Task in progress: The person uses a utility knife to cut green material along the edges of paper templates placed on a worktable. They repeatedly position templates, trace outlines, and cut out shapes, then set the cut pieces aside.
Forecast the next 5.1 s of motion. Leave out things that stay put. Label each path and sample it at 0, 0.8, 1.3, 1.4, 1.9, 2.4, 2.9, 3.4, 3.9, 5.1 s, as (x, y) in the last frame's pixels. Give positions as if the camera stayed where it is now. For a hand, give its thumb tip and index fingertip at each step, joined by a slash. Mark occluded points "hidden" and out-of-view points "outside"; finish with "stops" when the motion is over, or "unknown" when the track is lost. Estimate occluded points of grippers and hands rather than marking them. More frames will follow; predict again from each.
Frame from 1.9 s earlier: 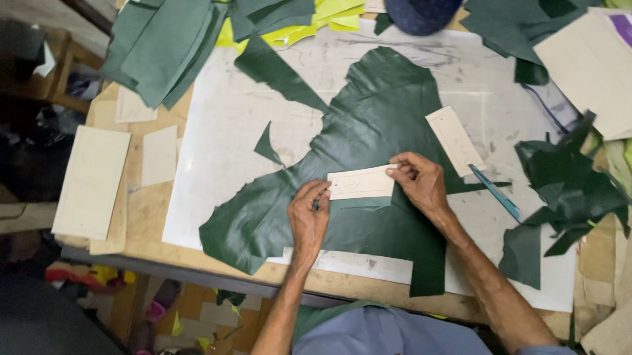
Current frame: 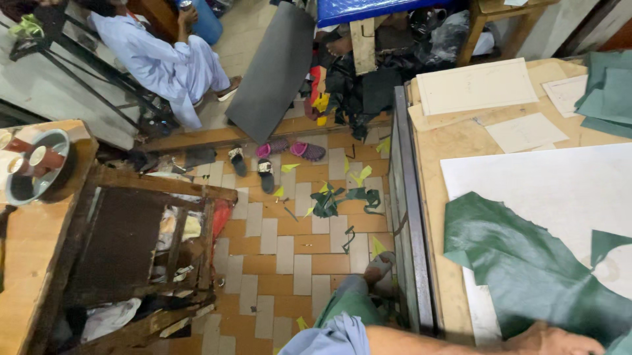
left hand: outside/(597, 342) (548, 337)/(556, 311) (579, 345)/(596, 338) (574, 344)/(594, 336) outside outside (553, 323)/(566, 311) (556, 336)/(572, 325) (548, 336)/(566, 338) (553, 342)/(563, 338)
right hand: (599, 323)/(609, 329) outside outside outside outside outside outside outside outside outside

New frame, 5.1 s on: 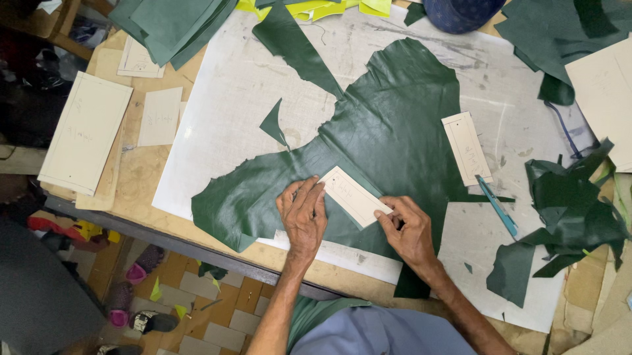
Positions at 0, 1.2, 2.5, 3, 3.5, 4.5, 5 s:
cream paper template: (354, 196) (397, 148) outside stops
cream paper template: (466, 149) (466, 149) (466, 149) (466, 149) (466, 149) (427, 220) (409, 204)
small green leather rectangle: (353, 199) (365, 196) (202, 5) (202, 5) (202, 5) (202, 5) hidden
teal utility knife: (497, 206) (497, 206) (497, 206) (503, 190) (490, 155) (443, 194) (456, 130)
large dark green leather hide: (365, 158) (365, 158) (365, 158) (365, 158) (374, 173) (380, 162) (380, 162)
left hand: (323, 193)/(321, 185) (342, 186)/(339, 176) (313, 170)/(302, 149) (410, 227)/(400, 189) (377, 131)/(356, 112) (436, 222)/(439, 193) (410, 225)/(405, 195)
right hand: (378, 214)/(382, 201) (430, 166)/(430, 157) outside (518, 205)/(530, 203) (482, 175)/(521, 152) (466, 217)/(465, 206) (457, 137)/(465, 145)

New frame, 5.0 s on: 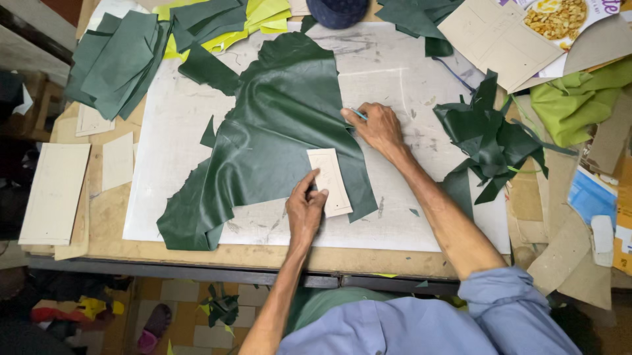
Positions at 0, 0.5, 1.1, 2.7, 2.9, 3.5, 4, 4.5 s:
cream paper template: (330, 182) (341, 185) (188, 215) hidden (245, 210) (243, 132) stops
teal utility knife: (357, 114) (337, 121) (392, 167) (411, 169) (527, 187) (462, 217) (405, 242) (390, 237)
large dark green leather hide: (276, 143) (277, 150) (257, 151) (293, 169) (293, 169) (293, 169) (278, 162) (270, 163)
long tan cardboard template: (612, 138) (612, 138) (612, 138) (612, 138) (612, 138) (477, 180) (364, 216) (344, 206)
left hand: (325, 195)/(315, 172) (342, 193)/(335, 172) (184, 223)/(184, 218) unknown
right hand: (346, 116)/(359, 121) (328, 139)/(340, 135) (363, 169)/(371, 165) (391, 163)/(403, 152) (527, 180)/(533, 179) unknown

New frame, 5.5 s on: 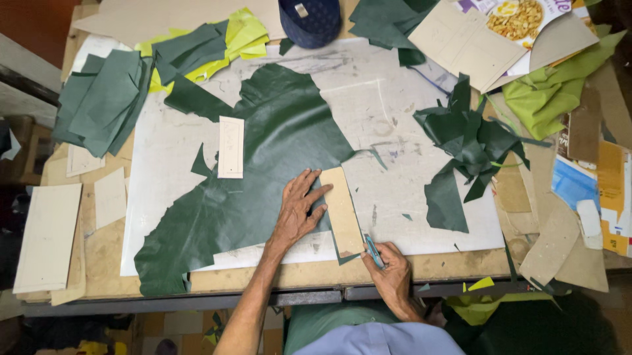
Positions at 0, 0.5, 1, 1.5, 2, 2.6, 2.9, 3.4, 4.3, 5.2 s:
teal utility knife: (373, 251) (367, 153) (356, 150) (372, 218) hidden hidden hidden (342, 255) hidden hidden
long tan cardboard template: (342, 211) (325, 206) (316, 202) (324, 207) (327, 210) (330, 210) (325, 213) (333, 212) (284, 189) (441, 189)
left hand: (327, 209)/(330, 187) (333, 209)/(323, 184) (338, 214)/(329, 182) (332, 174)/(336, 179) (331, 173)/(343, 177) (330, 170)/(334, 177) (327, 207)/(331, 182) (337, 222)/(330, 178) (258, 195)/(255, 191) (260, 164)/(244, 152)
right hand: (364, 254)/(366, 246) (370, 174)/(357, 160) (323, 174)/(315, 166) (363, 202)/(361, 191) (315, 186)/(316, 178) (334, 284)/(333, 257) (359, 267)/(343, 248) (362, 264)/(332, 248) (386, 246)/(364, 224) (532, 221)/(535, 214)

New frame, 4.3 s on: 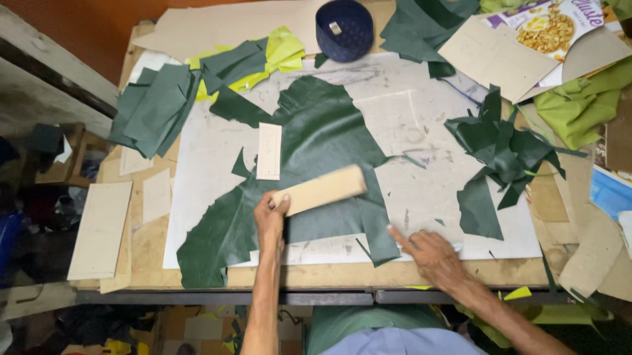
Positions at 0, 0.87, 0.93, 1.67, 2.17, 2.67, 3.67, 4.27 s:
cream paper template: (269, 151) (269, 151) (261, 145) (289, 204) (317, 218) stops
teal utility knife: hidden hidden hidden (339, 289) (342, 267) (352, 202) (361, 222) (363, 220)
long tan cardboard template: (318, 191) (475, 197) stops
left hand: (291, 197)/(287, 193) (294, 167)/(280, 155) (277, 164)/(258, 153) (261, 208)/(263, 193) (311, 243)/(307, 236) (285, 232)/(285, 225) (284, 240)/(287, 225) (281, 242)/(288, 225)
right hand: (417, 252)/(394, 229) (571, 232)/(573, 225) (558, 231)/(561, 224) (328, 290)/(332, 283) (327, 255)/(330, 246) (346, 211)/(348, 196) (352, 226)/(352, 215) (352, 226)/(353, 214)

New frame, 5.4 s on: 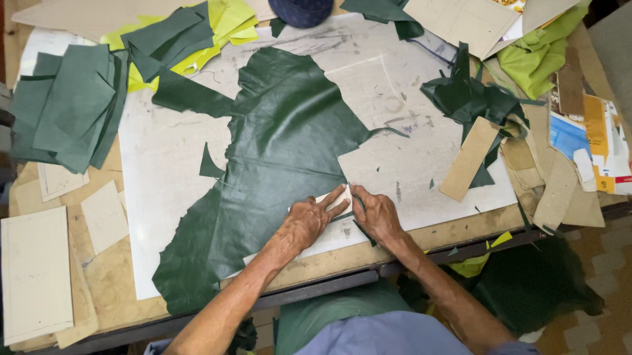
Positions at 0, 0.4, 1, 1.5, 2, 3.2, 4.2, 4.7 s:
teal utility knife: (357, 202) (399, 203) hidden hidden (366, 193) (365, 192) (342, 176) (331, 173)
left hand: (316, 218)/(347, 198) (313, 214)/(325, 205) (305, 204)/(326, 197) (308, 205)/(322, 201) (310, 224)/(299, 212) (310, 222)/(295, 204) (346, 236)/(321, 208) (353, 239)/(324, 208)
right hand: (357, 202)/(355, 192) (396, 216)/(388, 205) (331, 235)/(300, 227) (398, 200)/(367, 193) (357, 201)/(357, 187) (352, 200)/(353, 185) (326, 181)/(309, 176) (305, 192)/(290, 188)

